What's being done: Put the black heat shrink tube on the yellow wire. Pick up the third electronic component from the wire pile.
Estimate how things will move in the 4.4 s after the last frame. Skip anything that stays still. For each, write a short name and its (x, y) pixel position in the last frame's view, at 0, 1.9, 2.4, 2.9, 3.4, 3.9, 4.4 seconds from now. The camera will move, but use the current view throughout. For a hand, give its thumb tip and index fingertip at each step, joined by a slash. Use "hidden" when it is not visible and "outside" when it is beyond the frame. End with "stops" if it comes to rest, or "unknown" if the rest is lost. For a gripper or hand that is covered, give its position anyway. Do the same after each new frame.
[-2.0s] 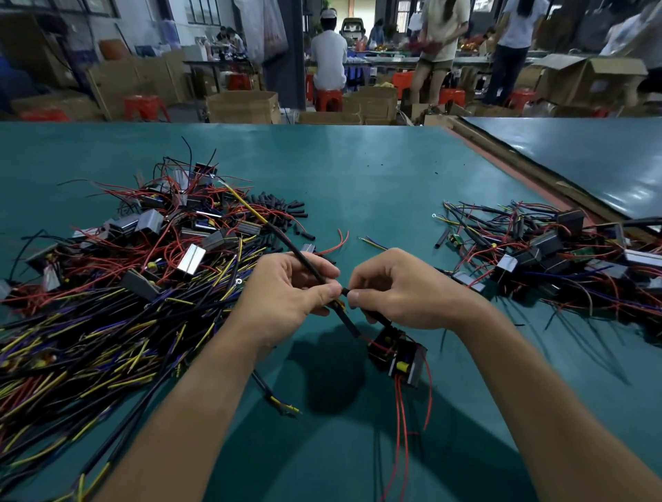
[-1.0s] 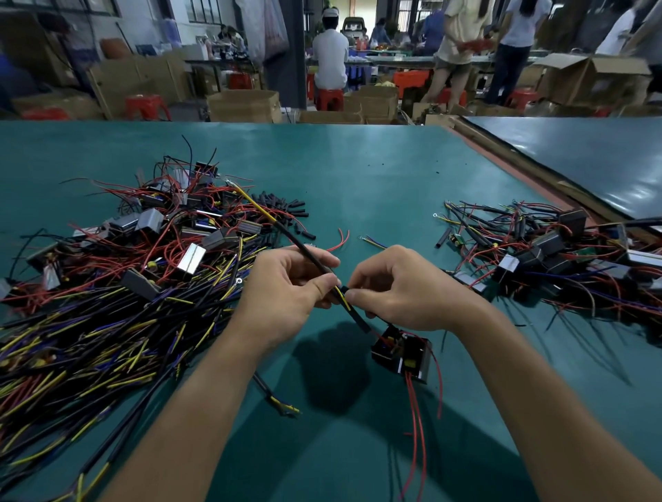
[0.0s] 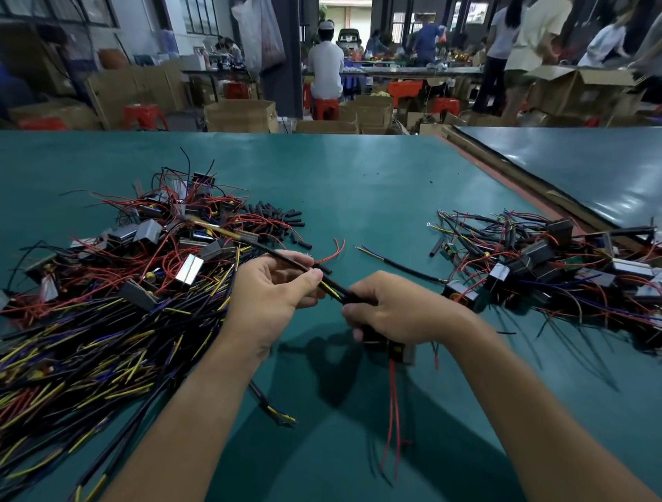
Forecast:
metal-cased component with red wires: hidden hidden (112, 175) (183, 112) (354, 388) (358, 434) (351, 428)
metal-cased component with red wires: hidden hidden hidden (171, 185) (304, 334) (345, 318) (358, 308)
right hand: (342, 309)/(357, 328) (183, 278)/(131, 250) (148, 182)/(145, 188) (199, 107)/(206, 104) (355, 358)/(344, 347) (362, 336)/(353, 331) (369, 311)/(372, 313)

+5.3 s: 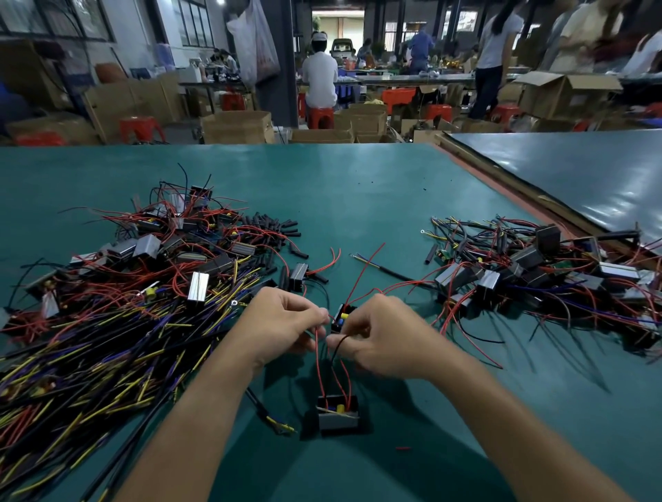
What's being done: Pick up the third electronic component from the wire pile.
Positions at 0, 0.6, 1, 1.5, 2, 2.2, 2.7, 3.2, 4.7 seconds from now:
metal-cased component with red wires: (337, 413) (370, 398) (371, 404) (369, 403) (368, 406) (368, 404) (358, 397) (393, 377) (423, 387)
left hand: (326, 312)/(328, 327) (310, 314)/(319, 315) (327, 312)/(324, 317) (321, 293)/(319, 314) (333, 314)/(321, 317) (329, 314)/(319, 315) (324, 300)/(317, 308) (325, 301)/(320, 317) (348, 333)/(342, 331)
right hand: (322, 336)/(353, 349) (383, 351)/(375, 337) (378, 355)/(366, 320) (391, 278)/(394, 288) (359, 362)/(355, 359) (371, 376)/(367, 364) (364, 396)/(362, 390) (361, 339)/(366, 342) (383, 319)/(370, 325)

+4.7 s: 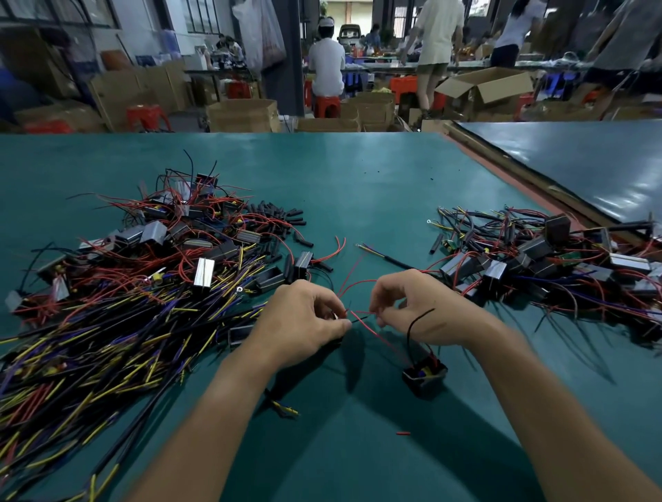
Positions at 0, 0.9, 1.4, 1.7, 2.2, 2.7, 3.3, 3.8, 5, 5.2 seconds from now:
metal-cased component with red wires: (425, 375) (422, 384) (429, 392) (437, 399) (438, 401) (442, 400) (443, 402) (440, 400) (485, 335) (485, 335)
metal-cased component with red wires: hidden hidden (343, 346) (341, 339) (340, 340) (339, 341) (338, 343) (338, 343) (405, 270) (405, 270)
black cable with yellow and purple wires: hidden hidden hidden hidden hidden hidden hidden (306, 284) (279, 308) (279, 308)
left hand: (352, 321)/(345, 319) (352, 323)/(350, 327) (348, 330)/(353, 313) (325, 302)/(321, 296) (247, 314)/(256, 291) (228, 321)/(242, 316) (277, 283)/(290, 284) (295, 292)/(300, 284) (238, 268)/(211, 245) (223, 280)/(214, 269)
right hand: (386, 307)/(373, 313) (361, 309)/(366, 315) (375, 305)/(373, 306) (367, 314)/(374, 317) (366, 294)/(376, 315) (372, 293)/(372, 306) (378, 283)/(377, 298) (370, 279)/(370, 287) (382, 245)/(376, 227) (298, 340)/(291, 306)

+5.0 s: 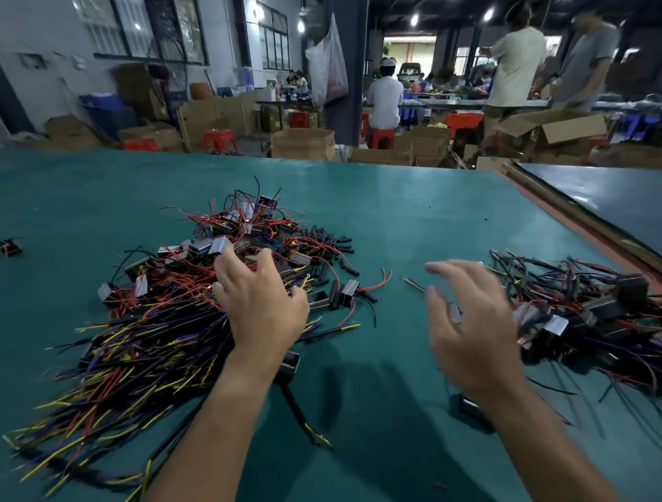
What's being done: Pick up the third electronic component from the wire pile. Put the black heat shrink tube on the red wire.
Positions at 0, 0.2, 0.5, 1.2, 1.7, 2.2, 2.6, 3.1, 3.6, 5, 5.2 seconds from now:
metal-cased component with red wires: hidden hidden hidden (340, 268) (420, 346) (454, 339) (454, 377) (492, 364) (478, 399) (481, 366) (490, 371)
metal-cased component with red wires: hidden hidden hidden hidden hidden (389, 289) (392, 326) (424, 334) (420, 347) (428, 337) (430, 337)
left hand: (290, 289)/(269, 265) (275, 298)/(267, 286) (262, 299)/(261, 273) (342, 269)/(347, 252) (408, 334)/(407, 336) (386, 326)/(369, 287) (409, 356)/(388, 292) (382, 353)/(383, 292) (359, 341)/(392, 338) (397, 374)/(405, 369) (392, 360)/(405, 355)
right hand: (433, 286)/(428, 267) (338, 367)/(335, 333) (418, 314)/(434, 295) (423, 289)/(407, 300) (401, 312)/(392, 308) (432, 298)/(423, 298) (408, 324)/(411, 346) (452, 310)/(458, 332) (431, 329)/(450, 354) (441, 309)/(448, 326) (442, 310)/(449, 328)

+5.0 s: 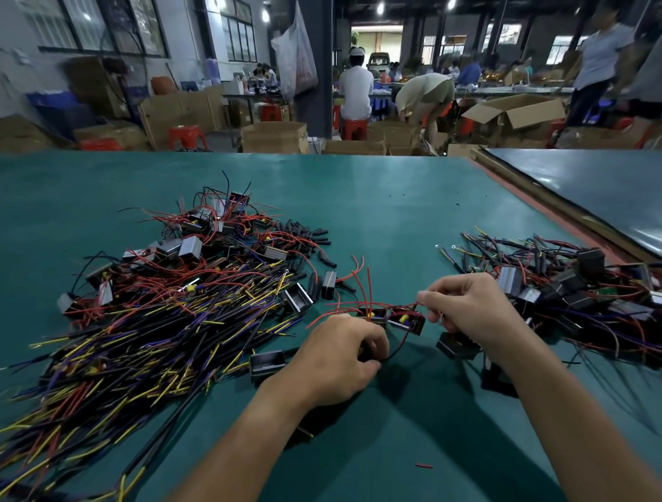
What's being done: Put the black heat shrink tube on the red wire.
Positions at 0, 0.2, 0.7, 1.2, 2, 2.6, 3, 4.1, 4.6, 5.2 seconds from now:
metal-cased component with red wires: (457, 346) (466, 350) (460, 350) (457, 358) (446, 371) (452, 341) (468, 356) (405, 325) (370, 376) (414, 340)
metal-cased component with red wires: (405, 322) (408, 322) (404, 320) (394, 313) (390, 311) (391, 310) (387, 319) (388, 310) (406, 309) (427, 309)
left hand: (377, 360)/(384, 355) (372, 348)/(384, 342) (385, 354)/(405, 343) (373, 344)/(382, 342) (365, 345)/(364, 345) (362, 338)/(359, 343) (359, 350)/(362, 350) (403, 362)/(397, 353) (394, 334)/(401, 323) (390, 345)/(373, 255)
right hand: (417, 294)/(424, 310) (418, 294)/(425, 311) (417, 291)/(420, 307) (423, 299)/(422, 313) (395, 355)/(404, 325) (436, 282)/(439, 289) (418, 299)/(424, 309) (408, 294)/(408, 289) (393, 305)/(388, 291) (456, 255)/(442, 256)

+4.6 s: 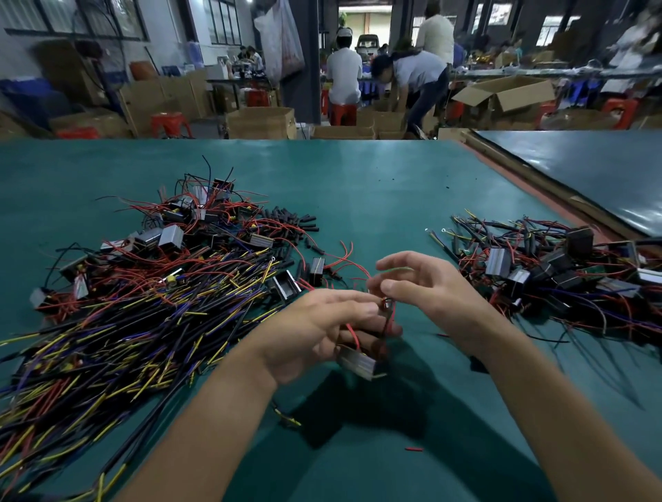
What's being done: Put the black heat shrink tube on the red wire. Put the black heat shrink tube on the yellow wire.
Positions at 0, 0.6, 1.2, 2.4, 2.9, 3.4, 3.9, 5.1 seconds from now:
metal-cased component with red wires: (358, 362) (404, 325) (522, 306) (381, 323) (386, 366) (388, 362) (381, 377) (432, 416)
metal-cased component with red wires: (395, 293) (416, 292) (425, 310) (423, 379) (464, 413) (428, 381) (443, 398) (340, 419)
metal-cased component with red wires: hidden hidden (335, 284) (369, 273) stops
black cable with yellow and purple wires: hidden hidden (309, 333) (309, 333) (313, 337) (335, 336) (322, 267) (409, 237)
left hand: (382, 318)/(390, 307) (378, 330)/(359, 238) (340, 261)/(326, 256) (272, 372)/(276, 329) (274, 328)/(283, 322) (311, 340)/(321, 342) (307, 284)/(318, 276) (410, 414)/(401, 385)
right hand: (381, 290)/(376, 275) (445, 237)/(431, 238) (437, 246)/(447, 264) (379, 310)/(392, 328) (415, 369)/(419, 373) (405, 325)/(412, 332) (397, 367)/(386, 367) (391, 267)/(388, 287)

